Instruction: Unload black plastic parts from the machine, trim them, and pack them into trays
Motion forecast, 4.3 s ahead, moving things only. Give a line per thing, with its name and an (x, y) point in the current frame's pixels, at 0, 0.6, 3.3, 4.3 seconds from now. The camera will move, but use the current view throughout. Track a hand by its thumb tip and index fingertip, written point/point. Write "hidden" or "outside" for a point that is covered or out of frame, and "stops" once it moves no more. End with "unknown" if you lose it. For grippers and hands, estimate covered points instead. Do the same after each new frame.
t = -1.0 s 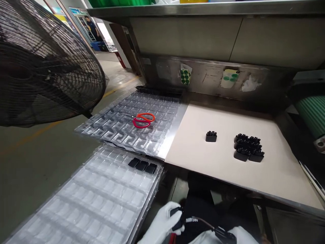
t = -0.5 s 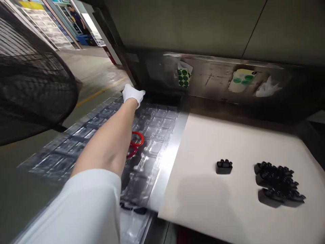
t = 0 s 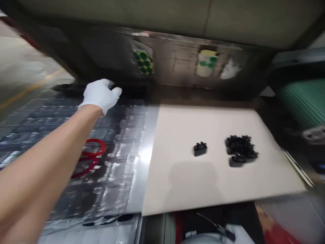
black plastic part: (200, 149) outside hidden (83, 228)
black plastic part: (236, 161) (236, 161) (236, 161) outside
slim metal trimming knife: (297, 168) (297, 168) (297, 168) (293, 162)
left hand: (129, 98)/(121, 94) outside/(205, 241) (248, 194)/(240, 170) outside

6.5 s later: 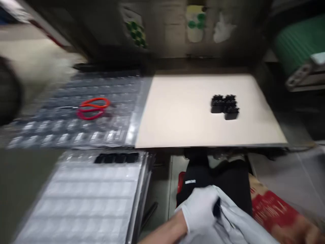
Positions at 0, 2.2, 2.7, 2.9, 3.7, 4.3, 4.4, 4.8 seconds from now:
black plastic part: (217, 207) hidden (219, 119) stops
black plastic part: (217, 107) (217, 107) (218, 106) (209, 113) (181, 176) (197, 194) (198, 193) (201, 199)
slim metal trimming knife: hidden hidden hidden hidden (223, 188) (234, 203) (242, 204) (256, 210)
right hand: (217, 202)/(214, 196) (205, 178)/(215, 189) (223, 188)/(232, 201) (224, 182)/(234, 194) (204, 191)/(205, 186) (220, 197)/(212, 186) (230, 189)/(223, 189) (246, 189)/(246, 197)

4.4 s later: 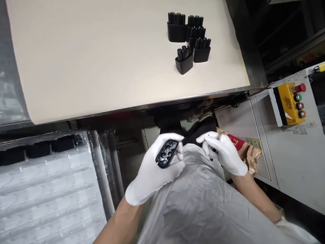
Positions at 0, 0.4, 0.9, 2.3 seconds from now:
black plastic part: (184, 62) (184, 62) (184, 62) (188, 55)
black plastic part: (167, 153) (174, 158) (130, 127) hidden
slim metal trimming knife: (213, 147) (222, 148) (194, 140) (264, 61)
left hand: (184, 162)/(183, 140) (185, 165)/(186, 143) (145, 121)/(128, 100) (190, 64)/(187, 9)
right hand: (201, 139)/(195, 141) (215, 136)/(214, 142) (196, 142)/(192, 151) (197, 67)/(197, 3)

